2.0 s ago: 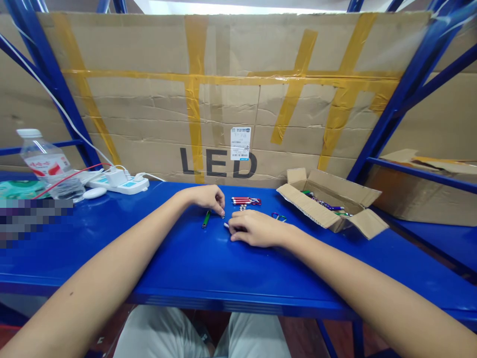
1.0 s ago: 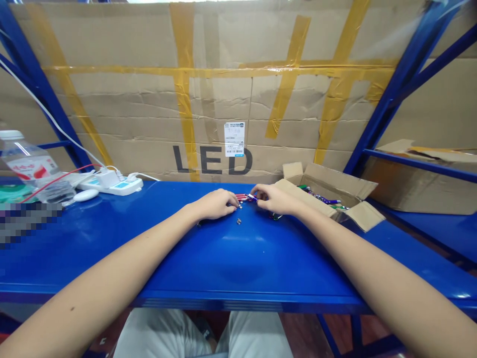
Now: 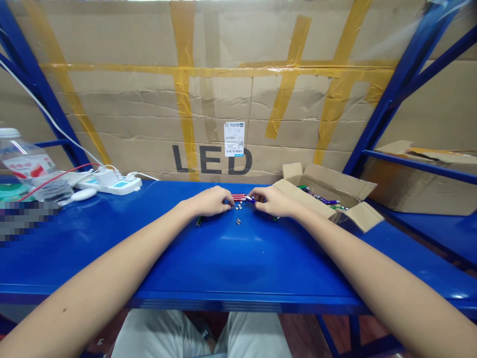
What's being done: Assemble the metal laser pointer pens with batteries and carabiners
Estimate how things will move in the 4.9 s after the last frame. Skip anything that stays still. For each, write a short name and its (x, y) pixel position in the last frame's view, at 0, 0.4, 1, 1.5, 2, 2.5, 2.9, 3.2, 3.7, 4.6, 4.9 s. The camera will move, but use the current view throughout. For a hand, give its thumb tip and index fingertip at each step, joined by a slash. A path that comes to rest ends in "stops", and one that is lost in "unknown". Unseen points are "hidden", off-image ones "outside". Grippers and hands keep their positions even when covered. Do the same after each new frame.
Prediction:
left hand: (230, 208)/(235, 208) (234, 210)/(235, 210) (237, 210)/(238, 210) (237, 209)/(238, 211) (240, 199)/(242, 201) (244, 198)/(249, 199) (249, 201)/(253, 203) (247, 197)/(250, 200) (250, 201)/(256, 201) (248, 194)/(253, 194) (249, 197)/(251, 199)
right hand: (259, 205)/(249, 200) (260, 205)/(252, 201) (261, 205)/(252, 201) (259, 206)/(254, 201) (256, 208)/(252, 204) (254, 207)/(250, 202) (249, 206)/(251, 202) (254, 202)/(250, 198) (254, 201)/(253, 198) (256, 202)/(249, 198) (248, 203)/(249, 200)

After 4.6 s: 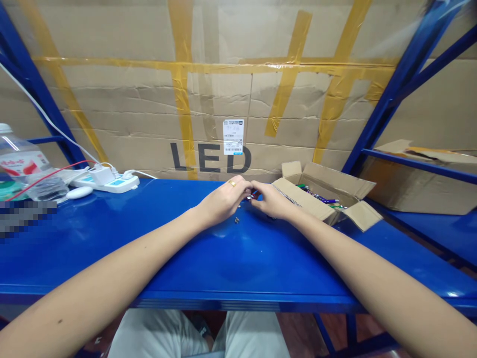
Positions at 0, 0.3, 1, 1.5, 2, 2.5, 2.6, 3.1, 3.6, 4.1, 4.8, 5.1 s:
blue metal laser pointer pen: (253, 197) (252, 196) (251, 196) (249, 199) (248, 201) (249, 199) (247, 198) (243, 192) stops
small silver button battery: (237, 220) (237, 220) (237, 220) (237, 220) (237, 220) (237, 219) (239, 199) hidden hidden hidden hidden hidden
left hand: (246, 192)/(252, 192) (248, 195)/(250, 197) (228, 208)/(228, 210) (235, 199)/(237, 201) (242, 201)/(246, 203) (232, 215)/(236, 221) (234, 202)/(238, 205) (239, 192)/(239, 193) stops
right hand: (254, 201)/(247, 196) (247, 201)/(248, 198) (250, 200)/(249, 196) (251, 207)/(248, 201) (249, 207)/(247, 202) (252, 206)/(247, 201) (250, 205)/(246, 201) (244, 196)/(238, 194) stops

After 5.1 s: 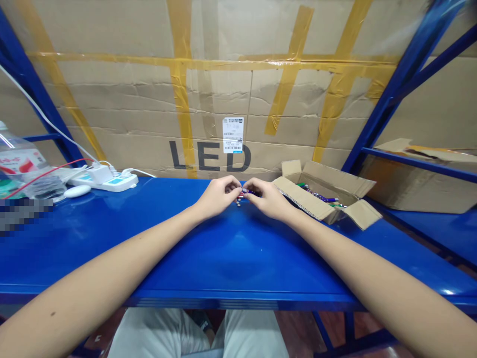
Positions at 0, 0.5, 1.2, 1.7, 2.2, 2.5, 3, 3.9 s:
blue metal laser pointer pen: (247, 190) (245, 194) (226, 175) (233, 181) (234, 183) (233, 181) (232, 183) (243, 187)
blue carabiner with end cap: hidden hidden hidden (255, 195) (244, 185) (241, 191) (242, 192) (250, 186)
left hand: (242, 190)/(242, 191) (247, 211)/(251, 181) (232, 184)/(233, 170) (239, 192)/(242, 178) (243, 184)/(242, 181) (241, 184)/(241, 179) (243, 186)/(242, 178) (242, 191)/(245, 185)
right hand: (246, 194)/(244, 192) (241, 190)/(245, 190) (263, 209)/(269, 212) (255, 195)/(260, 202) (245, 189)/(239, 189) (236, 195)/(228, 190) (240, 193)/(235, 193) (249, 188)/(244, 186)

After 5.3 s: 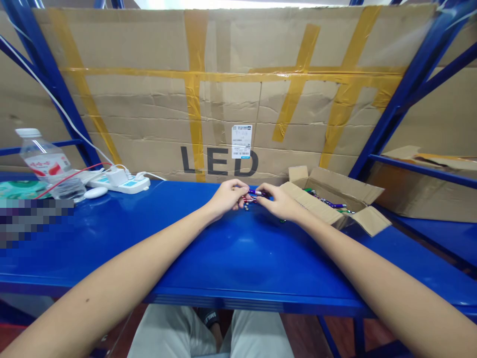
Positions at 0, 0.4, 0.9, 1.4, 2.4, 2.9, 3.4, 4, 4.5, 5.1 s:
blue metal laser pointer pen: (254, 193) (253, 190) (248, 197) (249, 196) (249, 197) (249, 197) (249, 197) (254, 194) (254, 194) (260, 185)
left hand: (249, 188)/(249, 190) (235, 168)/(243, 182) (225, 164)/(246, 174) (227, 164)/(248, 176) (226, 164)/(250, 177) (226, 164)/(251, 177) (226, 165)/(251, 177) (226, 164)/(251, 176) (227, 163)/(252, 176) (229, 180)/(230, 184)
right hand: (257, 197)/(256, 195) (257, 192)/(262, 202) (252, 194)/(255, 205) (252, 195)/(255, 204) (252, 195)/(250, 202) (253, 196)/(249, 200) (252, 196)/(254, 203) (258, 193)/(261, 200) (257, 192)/(260, 200) (261, 185)/(261, 190)

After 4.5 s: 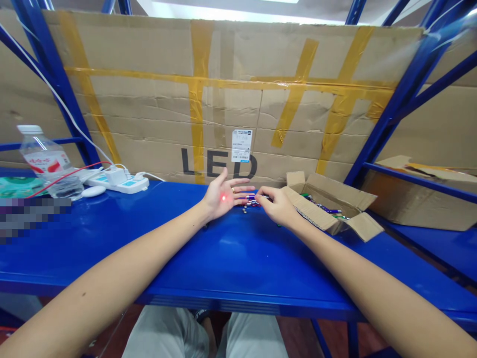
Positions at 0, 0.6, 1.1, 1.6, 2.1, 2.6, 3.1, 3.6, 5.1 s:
blue metal laser pointer pen: (253, 197) (258, 189) (240, 193) stops
green metal laser pointer pen: hidden (208, 218) (208, 218) (208, 218) (208, 218) (208, 218) (227, 224) (262, 236) (260, 204)
left hand: (227, 167)/(250, 180) (228, 183)/(229, 186) (221, 190)/(221, 193) (218, 193)/(220, 197) (218, 194)/(219, 197) (219, 208)/(215, 207) (225, 214)/(228, 213) (235, 215)/(233, 215) (245, 217)/(248, 221)
right hand: (255, 195)/(258, 203) (259, 189)/(259, 194) (242, 194)/(242, 197) (241, 193)/(239, 195) (240, 193)/(238, 196) (241, 193)/(239, 196) (236, 210)/(243, 215) (273, 243)/(279, 241) (264, 214)/(262, 214)

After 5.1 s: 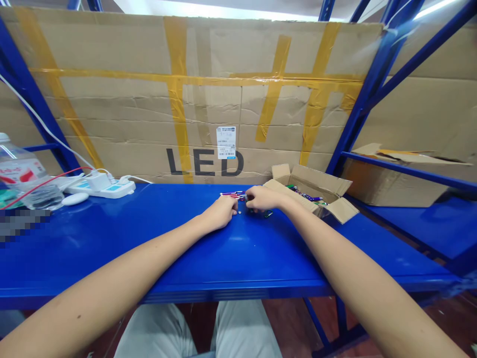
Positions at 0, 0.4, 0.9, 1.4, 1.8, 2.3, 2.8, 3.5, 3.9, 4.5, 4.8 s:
green metal laser pointer pen: (247, 198) (240, 198) (240, 197) (241, 198) (242, 198) (243, 197) (240, 196) (238, 197) (229, 190) (218, 179) (220, 181)
small silver button battery: hidden hidden hidden hidden hidden hidden hidden hidden (218, 216) (219, 216) (234, 189)
left hand: (233, 212)/(237, 215) (232, 196)/(235, 197) (234, 195)/(239, 195) (236, 198)/(242, 198) (234, 201)/(246, 194) (238, 211)/(238, 214) (233, 195)/(236, 196) (219, 215)/(222, 211) (229, 200)/(229, 193) (221, 184)/(224, 182) (223, 185)/(226, 186)
right hand: (251, 207)/(250, 207) (242, 205)/(236, 205) (240, 204)/(235, 204) (237, 204)/(232, 203) (239, 203)/(235, 203) (242, 203)/(240, 204) (237, 204)/(239, 204) (235, 203)/(237, 205) (224, 193)/(229, 203) (218, 216)/(219, 219) (237, 189)/(235, 194)

